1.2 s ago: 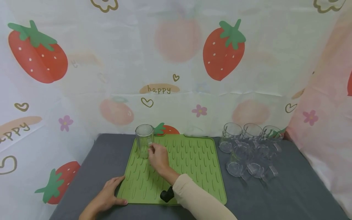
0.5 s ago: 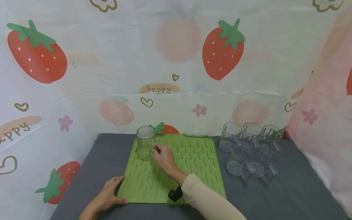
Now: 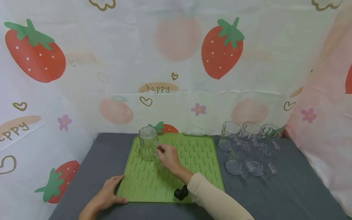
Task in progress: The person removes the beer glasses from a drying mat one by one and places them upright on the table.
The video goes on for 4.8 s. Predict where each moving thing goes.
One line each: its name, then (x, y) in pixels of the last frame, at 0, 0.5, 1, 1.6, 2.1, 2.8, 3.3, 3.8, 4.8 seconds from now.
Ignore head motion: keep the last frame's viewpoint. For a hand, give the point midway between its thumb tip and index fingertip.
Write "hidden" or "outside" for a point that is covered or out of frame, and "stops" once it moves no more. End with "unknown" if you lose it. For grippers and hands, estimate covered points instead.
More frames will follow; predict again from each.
clear glass beer mug: (149, 144) (153, 142) (160, 139) (169, 138) (176, 140) (187, 142) (190, 141) stops
right hand: (156, 146) (161, 145) (167, 143) (177, 142) (185, 145) (196, 149) (200, 148) stops

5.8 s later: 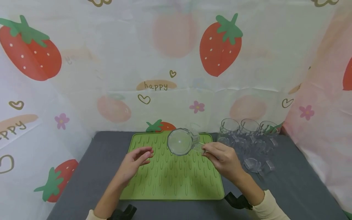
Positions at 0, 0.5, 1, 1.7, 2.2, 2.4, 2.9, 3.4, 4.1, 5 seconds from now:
clear glass beer mug: (183, 140) (183, 143) (180, 147) (178, 151) (177, 152) (177, 152) (177, 152) (176, 151) (174, 149) (174, 156)
left hand: (152, 147) (159, 143) (164, 140) (170, 140) (170, 142) (170, 142) (171, 142) (170, 143) (169, 144) (169, 149)
right hand: (198, 148) (198, 149) (195, 153) (192, 156) (192, 158) (191, 157) (191, 159) (190, 158) (191, 154) (198, 146)

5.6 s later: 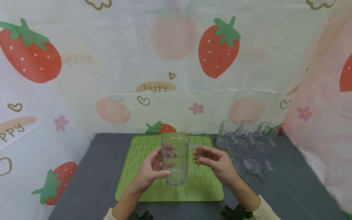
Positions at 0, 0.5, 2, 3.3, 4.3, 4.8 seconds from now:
clear glass beer mug: (175, 159) (176, 161) (181, 159) (203, 144) (223, 135) (231, 132)
left hand: (170, 153) (170, 154) (174, 155) (155, 159) (136, 165) (129, 166)
right hand: (194, 151) (194, 153) (198, 152) (219, 144) (236, 139) (244, 138)

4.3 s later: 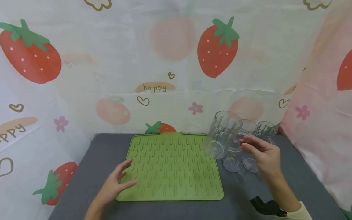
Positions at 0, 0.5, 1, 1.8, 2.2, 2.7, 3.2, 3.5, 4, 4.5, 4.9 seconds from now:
clear glass beer mug: (222, 134) (230, 131) (240, 129) (254, 127) (262, 126) (273, 126) (286, 128) (293, 132) (301, 141) (299, 150) (290, 155)
left hand: (136, 165) (129, 166) (125, 169) (126, 178) (126, 181) stops
right hand: (235, 138) (243, 137) (252, 136) (264, 135) (272, 135) (283, 136) (294, 138) (300, 142) (307, 152) (304, 160) (295, 164)

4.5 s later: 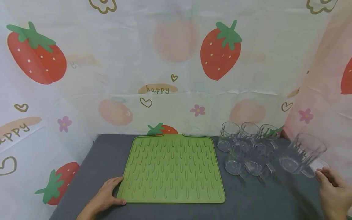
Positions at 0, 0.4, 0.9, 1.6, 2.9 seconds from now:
clear glass beer mug: (302, 153) (293, 159) (284, 164) (282, 164) (281, 163)
right hand: (307, 164) (298, 168) (289, 172) (281, 172) (291, 166)

